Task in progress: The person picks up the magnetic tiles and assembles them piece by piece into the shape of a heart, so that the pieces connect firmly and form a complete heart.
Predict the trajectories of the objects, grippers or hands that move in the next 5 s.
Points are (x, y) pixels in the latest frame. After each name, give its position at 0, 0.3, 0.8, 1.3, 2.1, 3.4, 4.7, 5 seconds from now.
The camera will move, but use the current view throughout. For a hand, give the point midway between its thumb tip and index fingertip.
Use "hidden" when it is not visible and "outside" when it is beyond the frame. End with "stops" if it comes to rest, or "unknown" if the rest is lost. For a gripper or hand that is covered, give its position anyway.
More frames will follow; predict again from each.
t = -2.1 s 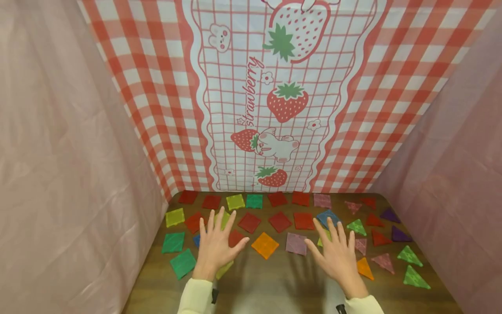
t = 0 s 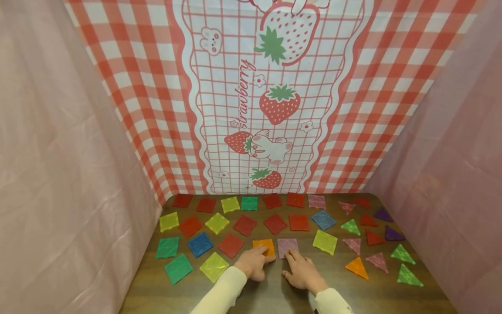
red square tile: (245, 225) (245, 225) (245, 225) (245, 225) (250, 223) (260, 225) stops
left hand: (273, 264) (275, 264) (275, 264) (260, 239) (256, 235) (271, 242) (269, 246) (267, 246)
right hand: (288, 261) (285, 263) (285, 263) (286, 235) (282, 235) (283, 241) stops

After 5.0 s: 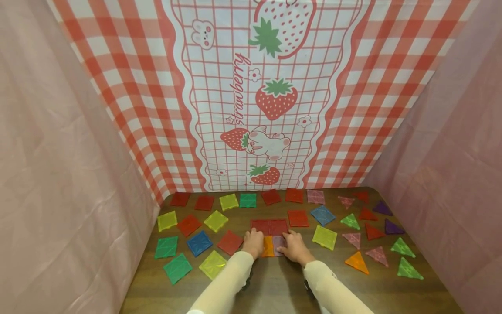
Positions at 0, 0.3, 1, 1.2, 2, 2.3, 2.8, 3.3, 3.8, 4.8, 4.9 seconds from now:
red square tile: (298, 218) (298, 218) (295, 218) (295, 219) (292, 220) (296, 219) (295, 216) (288, 219) stops
red square tile: (230, 242) (230, 242) (230, 242) (230, 242) (230, 242) (230, 242) (230, 242) (230, 242) (230, 242) (235, 235) (236, 232)
left hand: (267, 243) (265, 243) (266, 247) (265, 247) (266, 246) (265, 246) (266, 245) (267, 245) (257, 242) (241, 238) (242, 235)
right hand: (284, 240) (284, 240) (301, 222) (301, 223) (295, 228) (299, 224) (298, 219) (292, 218) stops

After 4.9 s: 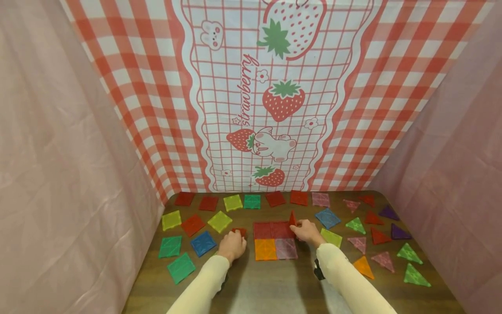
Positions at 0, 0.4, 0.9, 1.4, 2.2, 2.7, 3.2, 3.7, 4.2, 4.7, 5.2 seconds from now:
red square tile: (240, 233) (239, 221) (253, 221) stops
yellow square tile: (217, 263) (217, 263) (217, 263) (217, 263) (217, 263) (231, 265) (228, 260) (230, 226) (260, 186) (271, 209) (268, 215)
left hand: (246, 237) (246, 227) (257, 224) (258, 221) (249, 227) (235, 263) (235, 265) (233, 231) (263, 181) (275, 207) (268, 213)

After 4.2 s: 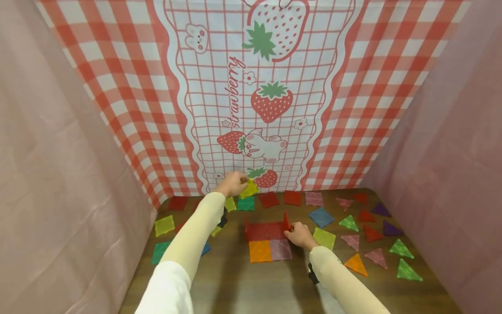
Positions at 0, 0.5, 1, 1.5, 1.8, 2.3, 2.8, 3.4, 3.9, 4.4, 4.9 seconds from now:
yellow square tile: (249, 188) (263, 210) (260, 216) (258, 216) stops
yellow square tile: (325, 238) (325, 238) (325, 238) (325, 238) (325, 238) (325, 238) (318, 238) (312, 232) (298, 201) (277, 206) (272, 215)
left hand: (254, 183) (268, 208) (261, 214) (256, 212) (253, 214) (252, 220) (252, 222) stops
right hand: (291, 230) (292, 230) (291, 231) (290, 231) (291, 233) (306, 235) (325, 243) (322, 238) (308, 200) (286, 202) (281, 209)

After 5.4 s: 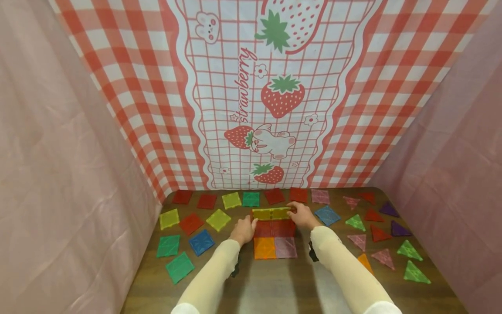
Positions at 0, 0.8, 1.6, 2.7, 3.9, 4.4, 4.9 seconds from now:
dark blue square tile: (201, 242) (201, 242) (212, 242) (242, 236) (247, 240) (246, 241) (251, 241)
left hand: (259, 219) (244, 225) (222, 242) (247, 239) (251, 232) stops
right hand: (291, 208) (296, 213) (295, 214) (297, 214) (289, 213) (327, 214) (324, 222)

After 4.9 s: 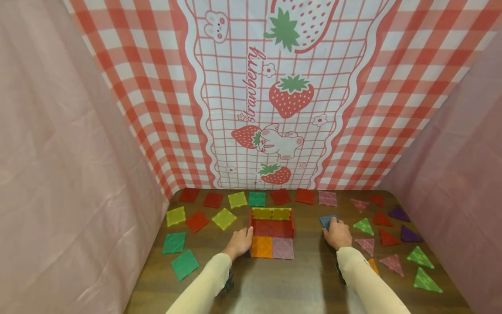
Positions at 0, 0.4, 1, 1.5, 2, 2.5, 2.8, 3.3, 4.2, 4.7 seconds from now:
orange square tile: (262, 247) (262, 247) (262, 247) (262, 247) (262, 247) (268, 246) (274, 237) stops
red square tile: (263, 229) (263, 229) (263, 229) (263, 229) (263, 229) (272, 227) (284, 223) (290, 226) stops
red square tile: (282, 229) (282, 229) (282, 229) (282, 229) (282, 229) (291, 233) (300, 233) (302, 237) stops
red square tile: (293, 224) (293, 224) (293, 224) (293, 224) (298, 230) (302, 235) (311, 236) (313, 243) (317, 246) (313, 250)
red square tile: (252, 222) (252, 222) (252, 222) (252, 222) (252, 222) (262, 218) (276, 211) (282, 212) (285, 212) (288, 213)
yellow square tile: (262, 214) (262, 214) (262, 214) (262, 214) (262, 214) (273, 212) (289, 208) (296, 212) (299, 213) (301, 215)
yellow square tile: (282, 214) (282, 214) (282, 214) (282, 214) (282, 211) (289, 217) (302, 216) (308, 221) (309, 222) (309, 226)
dark blue square tile: (251, 242) (251, 242) (251, 242) (251, 242) (251, 242) (259, 239) (266, 225) (268, 222) (270, 222) (271, 219)
light blue square tile: (327, 222) (316, 226) (303, 243) (302, 244) (302, 244) (304, 250) (305, 251) (301, 256) (300, 256) (293, 256)
green square tile: (185, 264) (185, 264) (185, 264) (185, 264) (185, 264) (185, 264) (185, 264) (183, 258) (199, 261) (246, 237)
left hand: (256, 229) (261, 229) (264, 232) (263, 233) (264, 233) (265, 233) (244, 235) (206, 263) (208, 259) (254, 232)
right hand: (331, 225) (320, 223) (308, 235) (304, 213) (286, 209) (297, 215) (311, 217) (315, 222) (314, 224) (315, 228)

